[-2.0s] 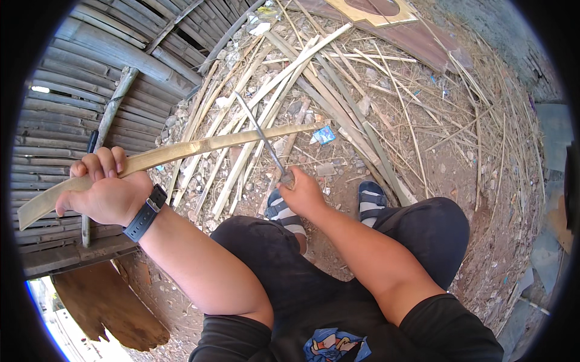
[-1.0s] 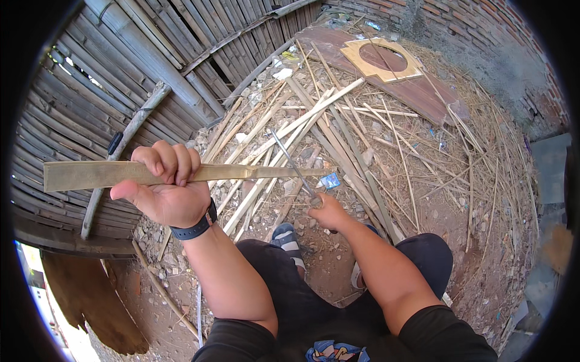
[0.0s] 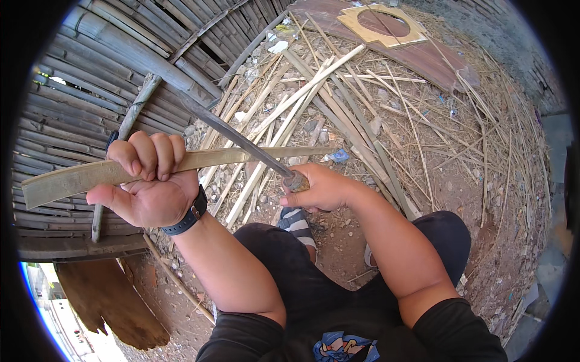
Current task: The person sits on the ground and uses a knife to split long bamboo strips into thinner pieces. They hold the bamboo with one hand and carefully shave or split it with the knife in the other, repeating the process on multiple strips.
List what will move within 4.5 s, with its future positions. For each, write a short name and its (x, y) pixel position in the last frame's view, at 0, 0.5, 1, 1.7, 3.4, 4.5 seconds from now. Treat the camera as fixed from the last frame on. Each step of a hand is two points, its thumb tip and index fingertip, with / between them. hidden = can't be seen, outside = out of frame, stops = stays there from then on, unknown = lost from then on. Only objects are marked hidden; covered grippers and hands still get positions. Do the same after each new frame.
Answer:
long flat bamboo strip: (193, 160) (198, 158) (200, 158) (198, 156) (204, 158) (205, 154)
long knife with wooden handle: (246, 145) (278, 148) (276, 150) (284, 152) (324, 177) (321, 164)
left hand: (86, 204)/(134, 172) (84, 197)/(129, 154) (83, 193)/(125, 153) (83, 194)/(128, 150) (80, 191)/(123, 153) (86, 191)/(126, 154)
right hand: (287, 200)/(291, 183) (283, 200)/(292, 188) (288, 197)/(297, 185) (307, 193)/(315, 184) (318, 197)/(326, 196) (310, 196)/(318, 192)

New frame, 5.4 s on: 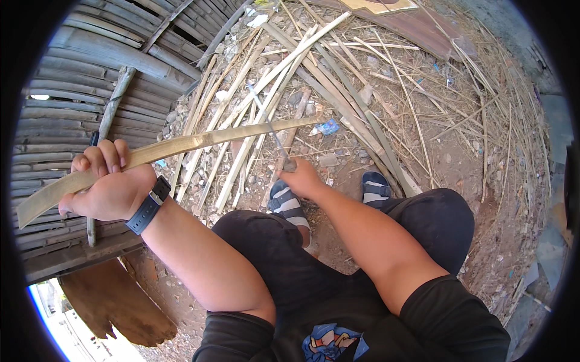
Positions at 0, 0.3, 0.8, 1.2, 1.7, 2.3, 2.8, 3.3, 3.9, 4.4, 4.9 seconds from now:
long flat bamboo strip: (168, 148) (166, 149) (156, 147) (151, 150) (145, 154) (142, 159) (148, 159) (149, 158) (155, 151) (158, 150) (164, 148)
long knife with wooden handle: (270, 127) (263, 123) (313, 137) (283, 120) (284, 122) (241, 119) (239, 122) (249, 120) (312, 131) stops
left hand: (61, 215)/(87, 165) (62, 215)/(87, 164) (60, 207)/(89, 157) (63, 209)/(89, 157) (63, 213)/(92, 166) (57, 219)/(90, 176) (55, 222)/(89, 184) (54, 224)/(90, 183) (60, 215)/(90, 170) (62, 210)/(91, 167) (61, 208)/(89, 163)
right hand: (283, 172)/(288, 169) (277, 169)/(284, 166) (314, 171)/(325, 166) (311, 156)/(325, 138) (315, 161)/(324, 149) (295, 166)/(301, 156) (293, 165)/(298, 151) (302, 168)/(310, 155) (320, 171)/(329, 163) stops

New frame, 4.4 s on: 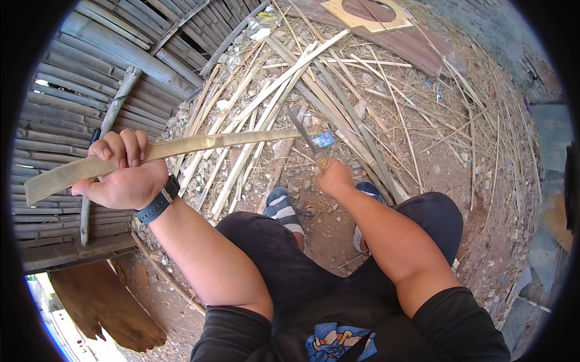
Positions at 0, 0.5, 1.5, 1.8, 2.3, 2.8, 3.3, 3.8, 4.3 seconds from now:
long flat bamboo strip: (172, 148) (177, 147) (181, 137) (185, 136) (183, 136) (178, 133) (177, 128) (172, 130) (171, 135)
long knife with wooden handle: (307, 138) (304, 141) (310, 148) (254, 131) (246, 128) (273, 126) (300, 133) (302, 139) (284, 128)
left hand: (68, 196)/(105, 156) (67, 194)/(103, 152) (69, 167)/(95, 146) (69, 157)/(95, 138) (71, 157)/(95, 139) (70, 152)/(99, 132) (70, 147)/(101, 126) (75, 154)/(105, 130) (76, 164)/(105, 135)
right hand: (313, 176)/(321, 167) (312, 176)/(320, 171) (309, 187)/(318, 180) (287, 178)/(294, 168) (279, 174)/(286, 163) (283, 175)/(292, 168) (300, 172)/(310, 167) (300, 176)/(308, 169) (292, 174)/(299, 165)

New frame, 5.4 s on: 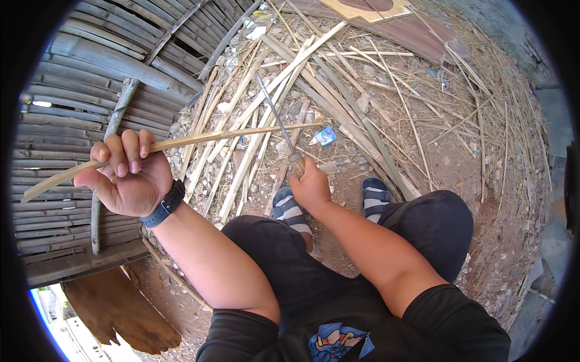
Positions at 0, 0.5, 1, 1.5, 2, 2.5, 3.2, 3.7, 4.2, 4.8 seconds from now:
long flat bamboo strip: (174, 142) (178, 143) (182, 140) (180, 142) (182, 139) (179, 159) (178, 163) (175, 164) (170, 167) (168, 175)
long knife with wooden handle: (279, 124) (299, 134) (327, 145) (306, 136) (300, 128) (309, 138) (281, 130) (299, 133) (302, 134) (250, 152)
left hand: (75, 189)/(101, 160) (74, 189)/(98, 158) (75, 191)/(97, 157) (75, 192)/(97, 156) (68, 175)/(94, 133) (61, 191)/(93, 186) (63, 214)/(96, 195) (66, 217)/(99, 198) (66, 229)/(100, 203) (73, 231)/(110, 206)
right hand: (296, 176)/(304, 166) (316, 184)/(325, 176) (322, 180)/(331, 174) (317, 180)/(326, 173) (311, 173)/(320, 165) (311, 176)/(318, 166) (297, 178)/(305, 168) (309, 180)/(318, 169) (303, 175)/(311, 169) (302, 212)/(308, 195)

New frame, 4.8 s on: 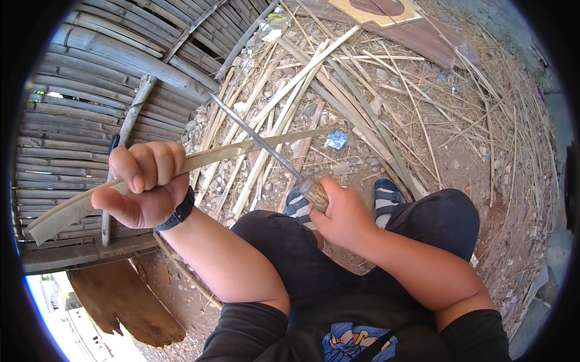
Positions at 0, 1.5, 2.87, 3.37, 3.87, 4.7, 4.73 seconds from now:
long knife with wooden handle: (267, 148) (255, 149) (255, 153) (244, 158) (281, 144) (217, 136) (214, 136)
left hand: (92, 208)/(133, 187) (87, 210)/(129, 189) (89, 193)/(126, 184) (89, 192)/(127, 182) stops
right hand: (316, 206)/(322, 191) (315, 202)/(319, 184) (315, 206)/(322, 189) (313, 208)/(319, 191) (319, 202)/(325, 188) (278, 192)/(284, 174) (275, 190)/(281, 171)

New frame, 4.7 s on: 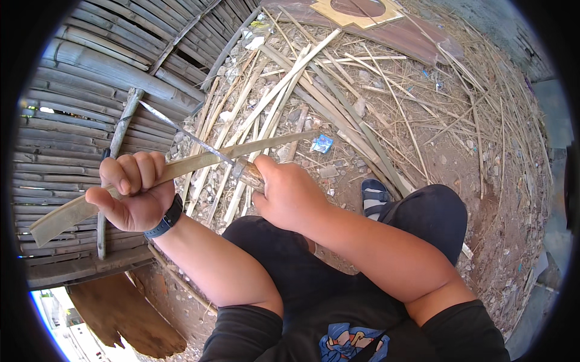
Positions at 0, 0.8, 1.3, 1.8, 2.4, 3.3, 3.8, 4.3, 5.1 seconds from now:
long flat bamboo strip: (179, 167) (191, 153) (183, 156) (177, 162) (182, 159) (181, 161) (184, 159) (183, 159) (180, 162)
long knife with wooden handle: (203, 144) (321, 144) (310, 145) (294, 145) (251, 153) (298, 148) (298, 146) (299, 146) (267, 149)
left hand: (85, 198)/(122, 190) (89, 183)/(130, 173) (86, 179)/(114, 162) (86, 178)/(108, 166) (87, 167)/(110, 164) (91, 166)/(112, 164) stops
right hand: (264, 194)/(269, 176) (322, 179)/(330, 173) (316, 185)/(325, 178) (310, 187)/(317, 177) (297, 192)/(301, 178) (310, 190)/(318, 179) (309, 190)/(317, 180) (308, 188)/(318, 179) (301, 192)/(309, 182)

